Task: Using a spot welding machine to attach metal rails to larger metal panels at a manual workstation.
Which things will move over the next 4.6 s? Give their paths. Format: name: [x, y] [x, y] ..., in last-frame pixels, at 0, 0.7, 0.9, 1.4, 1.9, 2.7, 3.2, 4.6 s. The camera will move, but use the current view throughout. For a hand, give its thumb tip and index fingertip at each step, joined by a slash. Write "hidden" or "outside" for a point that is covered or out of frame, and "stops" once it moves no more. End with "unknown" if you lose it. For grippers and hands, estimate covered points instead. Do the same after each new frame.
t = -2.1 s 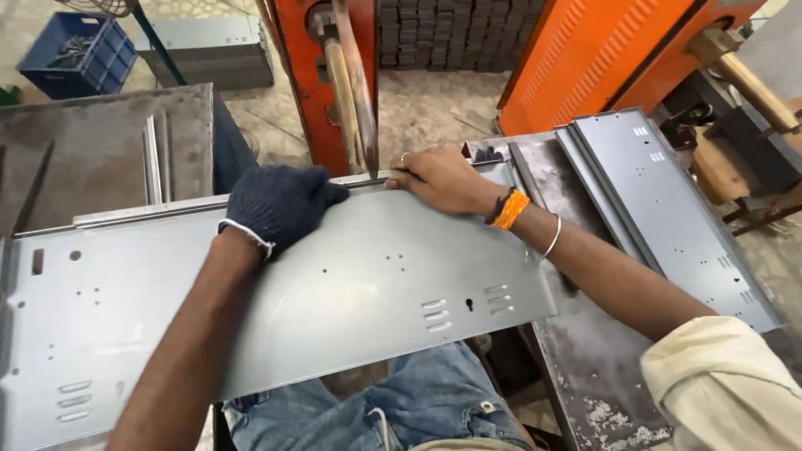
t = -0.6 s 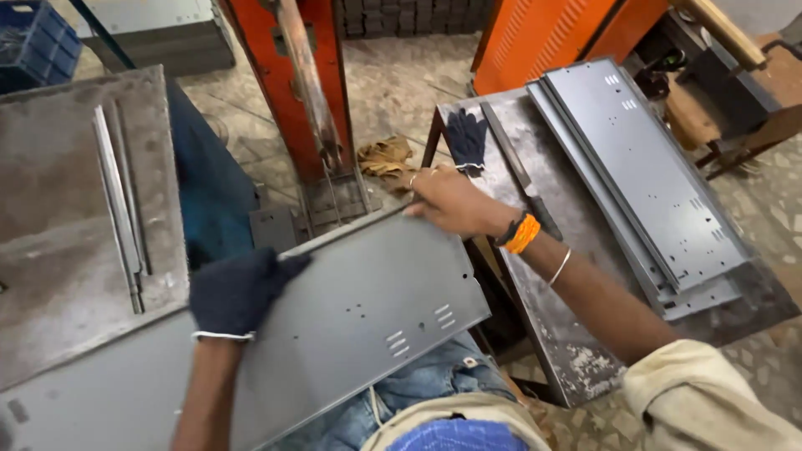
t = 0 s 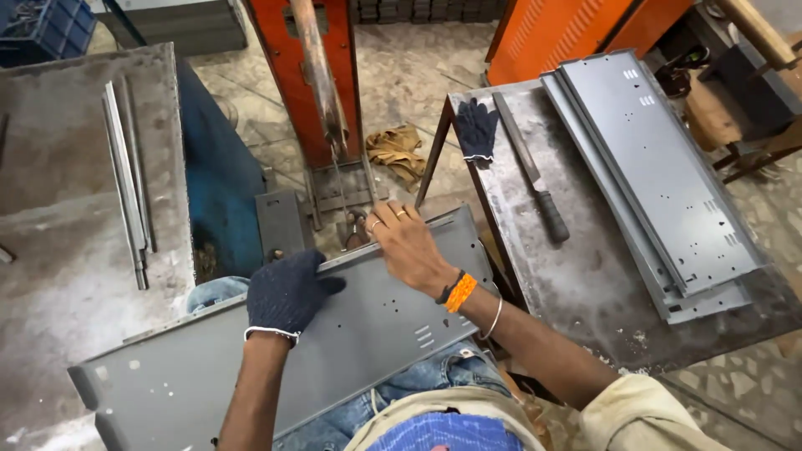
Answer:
grey vented metal panel: [294, 351] [253, 381] [178, 426] outside [109, 374] stops
grey vented metal panel: [662, 169] [662, 169] [662, 169] [662, 169] [662, 169] [676, 157] [671, 165] [620, 82]
long metal spacer bar: [332, 263] [472, 228] [428, 247] [329, 273] [422, 279] [616, 197] [650, 202] [756, 86]
left hand: [342, 283]/[317, 272] [227, 302]/[221, 306] [96, 371]/[101, 372] outside [387, 262]/[401, 265] [483, 246]/[490, 248] [465, 250]/[471, 252] [504, 195]/[505, 187]
right hand: [379, 241]/[373, 229] [497, 236]/[501, 229] [461, 256]/[464, 255] [373, 275]/[378, 273] [422, 293]/[426, 282] [586, 191]/[617, 181] [607, 190]/[631, 184] [662, 164]/[698, 183]

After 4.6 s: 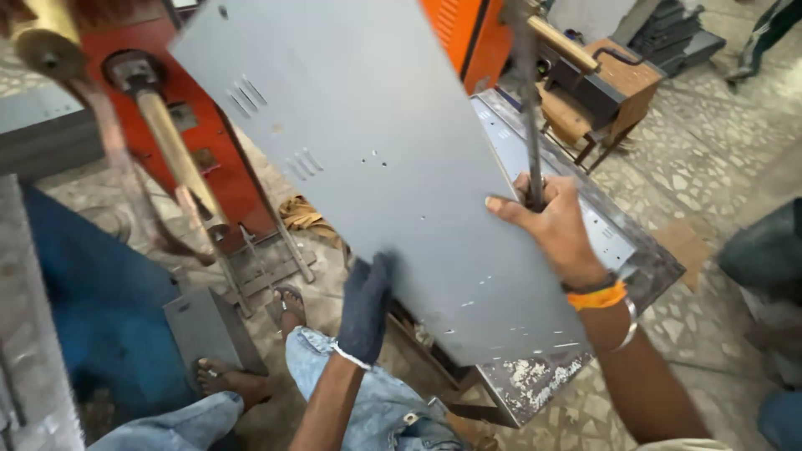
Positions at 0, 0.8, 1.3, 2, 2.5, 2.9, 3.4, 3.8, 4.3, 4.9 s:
grey vented metal panel: [382, 175] [110, 381] outside [3, 388] [109, 301] [81, 271] [97, 285] [107, 301] [108, 319] [155, 318]
long metal spacer bar: [531, 125] [483, 203] [454, 154] [169, 213] [205, 179] [193, 175] [195, 180] [183, 188] [159, 202] [161, 204]
left hand: [378, 260]/[382, 248] [203, 383]/[208, 358] [228, 355]/[225, 321] [223, 372]/[219, 332] outside [6, 406]/outside [26, 424]/[20, 433] outside outside outside
right hand: [488, 206]/[523, 214] [493, 182]/[453, 190] [384, 160]/[406, 143] [171, 217]/[187, 169] [201, 182]/[209, 172] [213, 184]/[211, 170] [212, 187]/[209, 173] [202, 186]/[197, 177] [189, 193]/[201, 188] [165, 202]/[217, 177]

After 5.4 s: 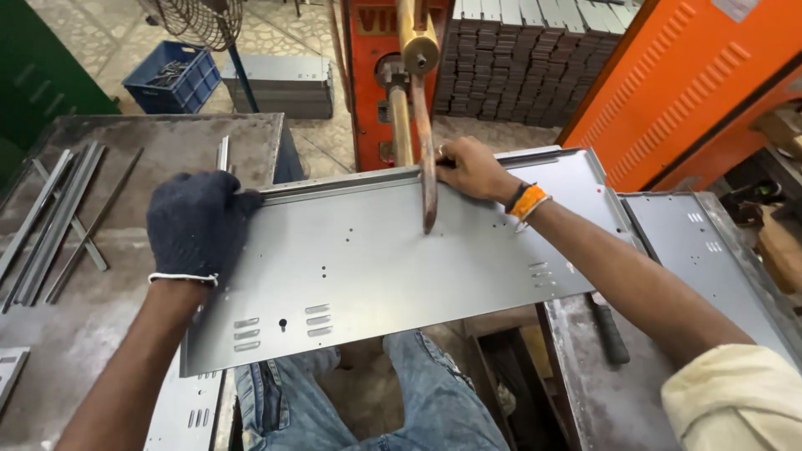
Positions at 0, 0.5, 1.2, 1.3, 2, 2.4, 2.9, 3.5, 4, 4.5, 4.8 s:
grey vented metal panel: [407, 257] [400, 258] [398, 262] [398, 257] [429, 314] [426, 318] [453, 320] [509, 323] [556, 312] [570, 325] [505, 305]
long metal spacer bar: [407, 172] [402, 173] [411, 173] [412, 172] [443, 213] [446, 220] [462, 219] [517, 225] [555, 219] [574, 237] [513, 216]
thin metal rail: [395, 183] [393, 181] [405, 180] [406, 179] [442, 221] [443, 225] [459, 226] [514, 231] [550, 225] [569, 242] [511, 222]
left hand: [250, 195]/[228, 199] [235, 194]/[237, 181] [254, 195]/[257, 191] [253, 197]/[260, 189] [274, 240]/[277, 228] [271, 249]/[273, 239] [303, 243]/[303, 235] [358, 237]/[358, 234] [397, 204]/[396, 212] [412, 216]/[409, 223] [369, 226]/[339, 231]
right hand: [433, 172]/[443, 168] [438, 171]/[448, 173] [443, 173]/[448, 163] [445, 172]/[452, 164] [479, 218]/[492, 216] [478, 224]/[485, 219] [475, 228]/[489, 220] [515, 234]/[527, 230] [558, 227]/[575, 227] [572, 240]/[585, 239] [520, 228]/[530, 216]

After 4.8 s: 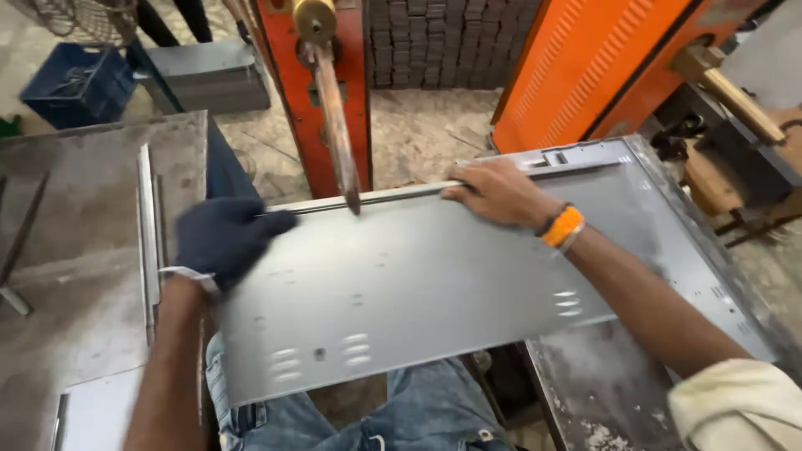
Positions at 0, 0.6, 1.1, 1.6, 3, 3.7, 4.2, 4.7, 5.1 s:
grey vented metal panel: [445, 276] [278, 322] [277, 338] [223, 343] [287, 408] [310, 450] outside outside [116, 420]
long metal spacer bar: [439, 187] [299, 217] [276, 237] [216, 244] [344, 293] [348, 337] [431, 286] [348, 327] [405, 339]
thin metal rail: [432, 194] [292, 224] [264, 246] [210, 253] [336, 301] [300, 360] outside outside hidden
left hand: [293, 223]/[266, 234] [292, 235]/[278, 215] [339, 229]/[307, 239] [279, 231]/[248, 244] [323, 317]/[280, 331] [356, 357]/[330, 349] [142, 429]/[135, 433] outside [386, 325]/[402, 332]
right hand: [448, 197]/[457, 184] [383, 206]/[406, 209] [375, 220]/[392, 216] [410, 199]/[412, 191] [421, 274]/[412, 251] [392, 334]/[394, 310] [490, 305]/[491, 300] [410, 335]/[413, 328] [441, 362]/[452, 352]

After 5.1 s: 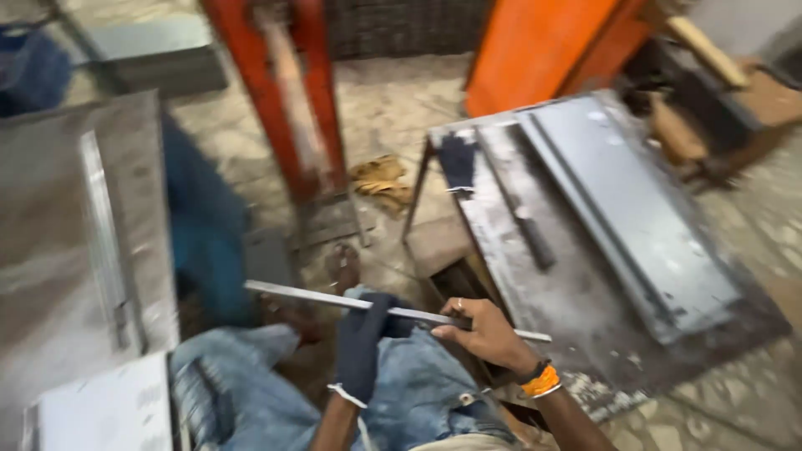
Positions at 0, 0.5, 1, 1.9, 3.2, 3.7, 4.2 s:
grey vented metal panel: [633, 207] [633, 207] [638, 213] [493, 107] [302, 220] [322, 224] [357, 208]
long metal spacer bar: [399, 311] [619, 225] [608, 214] [684, 140] [387, 148] [351, 158] [351, 118]
left hand: [379, 298]/[395, 304] [509, 270]/[512, 265] [524, 260]/[528, 265] [472, 200]/[475, 224] [360, 254]/[368, 219] [408, 258]/[409, 226] [354, 315]/[352, 301]
right hand: [435, 332]/[446, 322] [600, 217]/[613, 223] [594, 215]/[606, 209] [680, 156]/[686, 181] [403, 154]/[386, 136] [386, 158]/[378, 148] [364, 117]/[365, 115]

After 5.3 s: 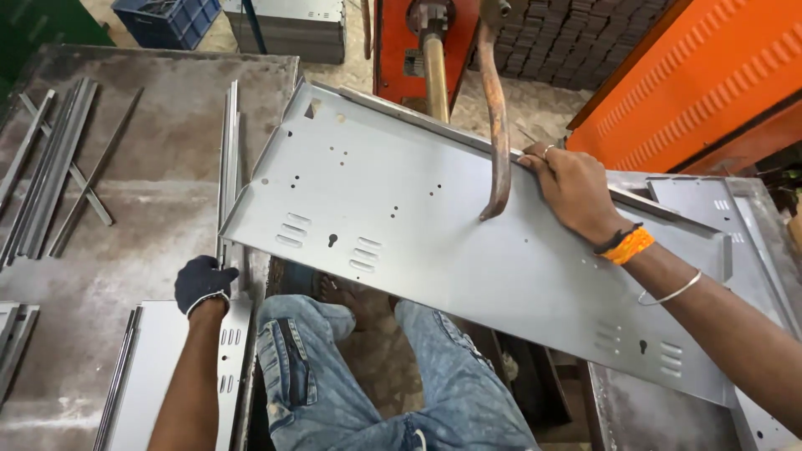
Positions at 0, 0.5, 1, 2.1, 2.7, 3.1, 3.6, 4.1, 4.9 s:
grey vented metal panel: [482, 238] [475, 246] [472, 256] [485, 251] [482, 247] [486, 250] [489, 263] [476, 266] [489, 327]
long metal spacer bar: [520, 157] [507, 158] [481, 159] [486, 159] [487, 157] [491, 158] [497, 161] [495, 164] [506, 217]
thin metal rail: [229, 175] [150, 148] [344, 242] [489, 178] [488, 174] [493, 175] [502, 179] [502, 183] [534, 240]
left hand: [233, 270]/[218, 266] [175, 309]/[180, 297] [110, 285]/[127, 270] [302, 180]/[297, 179] [293, 181]/[294, 172] [314, 170]/[317, 154] [323, 180]/[324, 167] [316, 185]/[312, 178] [310, 250]/[309, 233]
right hand: [529, 159]/[528, 160] [515, 165]/[514, 155] [512, 164]/[502, 153] [518, 163]/[507, 148] [523, 160]/[504, 143] [530, 162]/[504, 142] [536, 164]/[505, 144] [519, 167]/[520, 159] [534, 222]/[556, 222]

